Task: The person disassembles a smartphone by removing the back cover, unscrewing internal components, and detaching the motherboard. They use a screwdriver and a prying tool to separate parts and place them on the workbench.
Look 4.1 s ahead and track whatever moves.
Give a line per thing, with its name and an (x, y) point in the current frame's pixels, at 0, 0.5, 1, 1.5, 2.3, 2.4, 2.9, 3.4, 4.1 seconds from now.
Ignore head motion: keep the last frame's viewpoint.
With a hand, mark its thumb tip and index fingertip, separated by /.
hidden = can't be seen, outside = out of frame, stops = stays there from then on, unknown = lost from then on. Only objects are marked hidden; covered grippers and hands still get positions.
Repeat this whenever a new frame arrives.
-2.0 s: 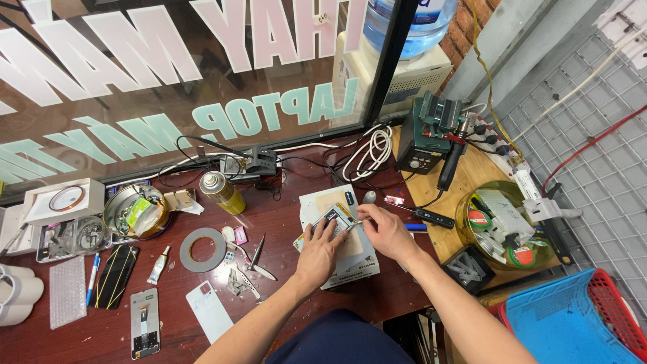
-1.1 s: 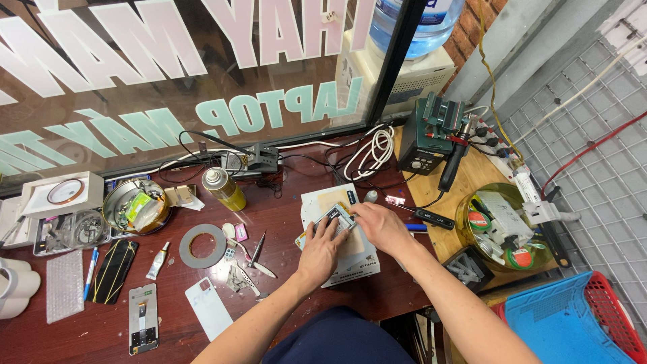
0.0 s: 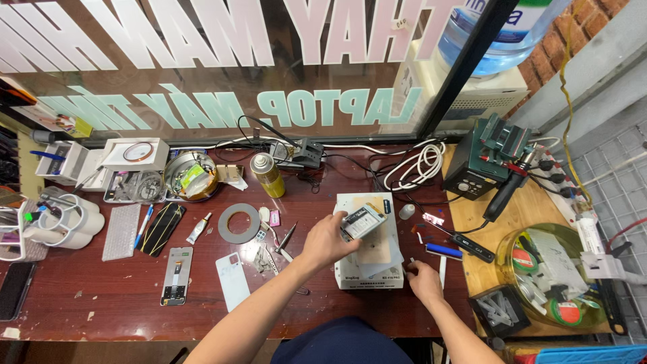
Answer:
smartphone with back cover removed: (362, 221) (329, 225) (294, 256) (191, 255) (126, 242) (126, 243) (119, 247) (130, 241) (194, 243)
left hand: (357, 243)/(343, 214) (320, 227)/(328, 233) (238, 260)/(288, 263) (177, 245)/(185, 239) (115, 225)/(133, 212) (115, 225)/(136, 212) (107, 231)/(128, 215) (100, 227)/(134, 216) (190, 235)/(206, 214)
right hand: (409, 272)/(410, 267) (408, 222)/(409, 217) (310, 246)/(306, 243) (217, 233)/(218, 229) (212, 227)/(207, 225) (215, 227)/(210, 226) (212, 225)/(213, 224) (202, 220)/(205, 218) (192, 217)/(194, 214)

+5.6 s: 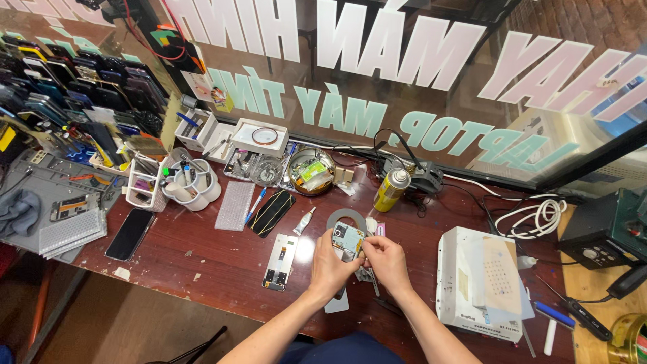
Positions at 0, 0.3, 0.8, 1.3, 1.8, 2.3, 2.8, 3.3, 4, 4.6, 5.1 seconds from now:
smartphone with back cover removed: (345, 246) (324, 255) (285, 246) (277, 243) (282, 264) (318, 244) (376, 252) (447, 256) (483, 263) stops
thin metal prying tool: hidden hidden hidden hidden hidden hidden hidden (509, 318) (545, 321) (550, 289) (551, 291)
small SIM card tray: hidden (337, 269) (321, 239) (319, 234) (313, 239) stops
left hand: (362, 261)/(336, 231) (332, 273)/(310, 241) (299, 246)/(277, 231) (281, 229)/(281, 232) (294, 256)/(295, 263) (292, 222)/(310, 237) (383, 244)/(378, 240) (453, 250)/(443, 248) (498, 259)/(472, 253) (499, 258)/(476, 254) (499, 256)/(478, 254)
right hand: (364, 244)/(361, 244) (341, 256)/(340, 260) (330, 243)/(330, 246) (325, 235)/(326, 233) (325, 262)/(333, 234) (327, 264)/(332, 261) (418, 275)/(426, 275) (522, 330)/(520, 325) (537, 315)/(536, 316) (542, 284)/(545, 285) (543, 286)/(543, 286)

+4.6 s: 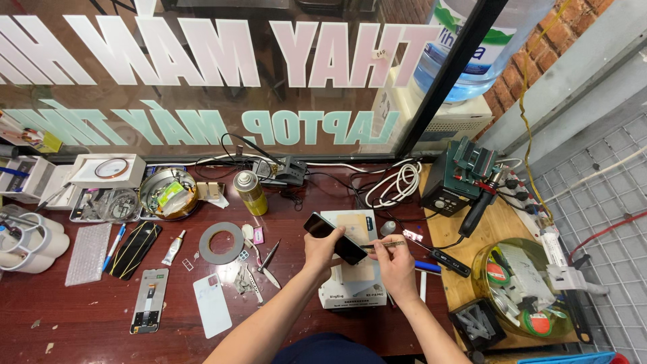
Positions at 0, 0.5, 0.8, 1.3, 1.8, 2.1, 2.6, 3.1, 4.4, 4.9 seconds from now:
smartphone with back cover removed: (335, 239) (336, 238) (336, 238) (336, 239) (336, 238) (336, 238) (334, 238) (346, 237) (347, 240) (355, 242)
thin metal prying tool: (383, 245) (385, 246) (385, 246) (389, 258) (389, 258) (386, 259) (373, 257) (383, 263) (364, 245) (399, 235)
left hand: (343, 230)/(330, 230) (344, 227)/(333, 230) (343, 227)/(334, 230) (344, 228)/(337, 231) (344, 228)/(336, 232) (345, 228)/(338, 233) (344, 229)/(337, 233) (354, 231)/(315, 216) (344, 223)/(337, 225) (343, 223)/(337, 227)
right hand: (377, 243)/(382, 243) (378, 244)/(381, 244) (377, 244)/(381, 244) (371, 251)/(372, 249) (372, 253)/(373, 251) (369, 253)/(371, 251) (364, 257)/(364, 253) (373, 260)/(376, 256) (358, 245)/(358, 241) (385, 235)/(386, 235)

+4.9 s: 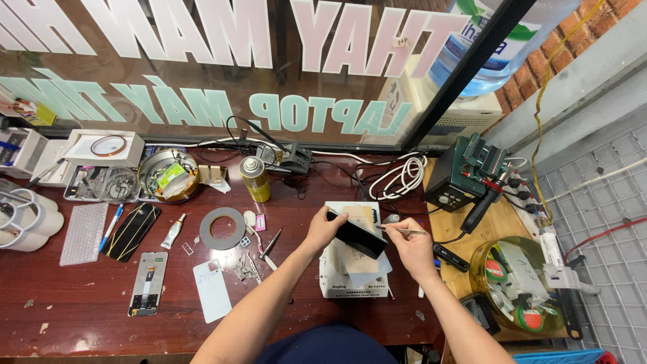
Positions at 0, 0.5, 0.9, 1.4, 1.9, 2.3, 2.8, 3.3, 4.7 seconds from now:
smartphone with back cover removed: (357, 235) (357, 234) (356, 234) (354, 236) (354, 236) (351, 234) (345, 227) (361, 226) (368, 219)
thin metal prying tool: (402, 230) (398, 234) (395, 239) (373, 234) (381, 226) (376, 232) (371, 224) (406, 250) (382, 229)
left hand: (346, 215)/(339, 218) (348, 215)/(339, 218) (347, 215)/(338, 218) (347, 217)/(338, 219) (352, 233)/(339, 224) (352, 233)/(339, 224) (354, 235)/(338, 225) (360, 224)/(356, 215) (371, 223)/(368, 214)
right hand: (389, 229)/(389, 229) (383, 234)/(384, 234) (380, 236)/(381, 233) (368, 234)/(371, 231) (366, 225)/(368, 225) (361, 229)/(362, 227) (355, 227)/(355, 223) (388, 237)/(392, 235) (375, 233)/(378, 231)

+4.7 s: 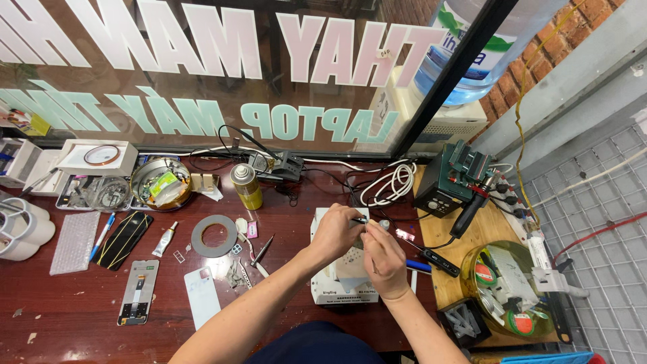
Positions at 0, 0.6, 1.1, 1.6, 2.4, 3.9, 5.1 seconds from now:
smartphone with back cover removed: (358, 223) (368, 230) (364, 229) (362, 224) (360, 226) (342, 237) (338, 233)
thin metal prying tool: (370, 233) (406, 234) (392, 246) (382, 236) (400, 233) (396, 253) (371, 251)
left hand: (361, 227)/(358, 219) (378, 239)/(371, 227) (377, 238)/(358, 228) (377, 232)/(362, 225) (373, 237)/(361, 229) (351, 252)/(347, 242) (351, 246)/(346, 236)
right hand: (364, 236)/(366, 234) (386, 231)/(386, 231) (381, 242)/(383, 237) (378, 233)/(380, 230) (381, 229)/(379, 230) (379, 250)/(378, 250) (365, 248)/(365, 246)

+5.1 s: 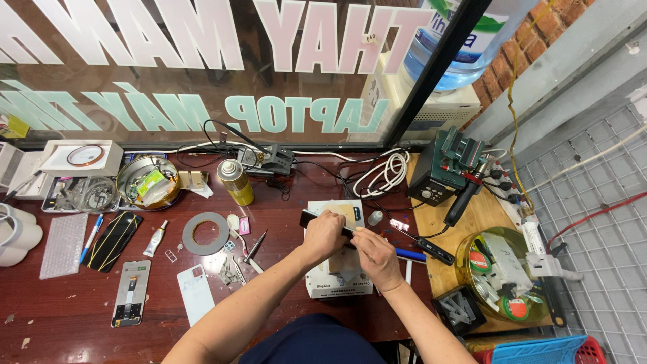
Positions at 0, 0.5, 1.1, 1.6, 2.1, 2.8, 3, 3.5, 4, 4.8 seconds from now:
smartphone with back cover removed: (330, 226) (336, 229) (346, 238) (349, 238) (343, 232) (341, 231) (338, 228) (335, 227) (351, 237) (349, 225)
thin metal prying tool: (362, 243) (355, 234) (356, 236) (380, 230) (364, 224) (358, 220) (358, 219) (342, 227) (372, 207) (368, 230)
left hand: (343, 238)/(338, 229) (335, 234)/(333, 219) (342, 238)/(341, 230) (345, 239)/(335, 227) (346, 235)/(332, 223) (346, 235)/(333, 221) (345, 232)/(334, 222) (342, 231)/(334, 225) (344, 236)/(335, 221) (351, 229)/(330, 195)
right hand: (356, 240)/(356, 238) (353, 235)/(352, 230) (358, 239)/(363, 239) (362, 232)/(363, 230) (349, 226)/(350, 225) (344, 221)/(348, 222) (339, 218)/(342, 220) (334, 227)/(335, 222) (358, 210)/(354, 206) (348, 241)/(355, 234)

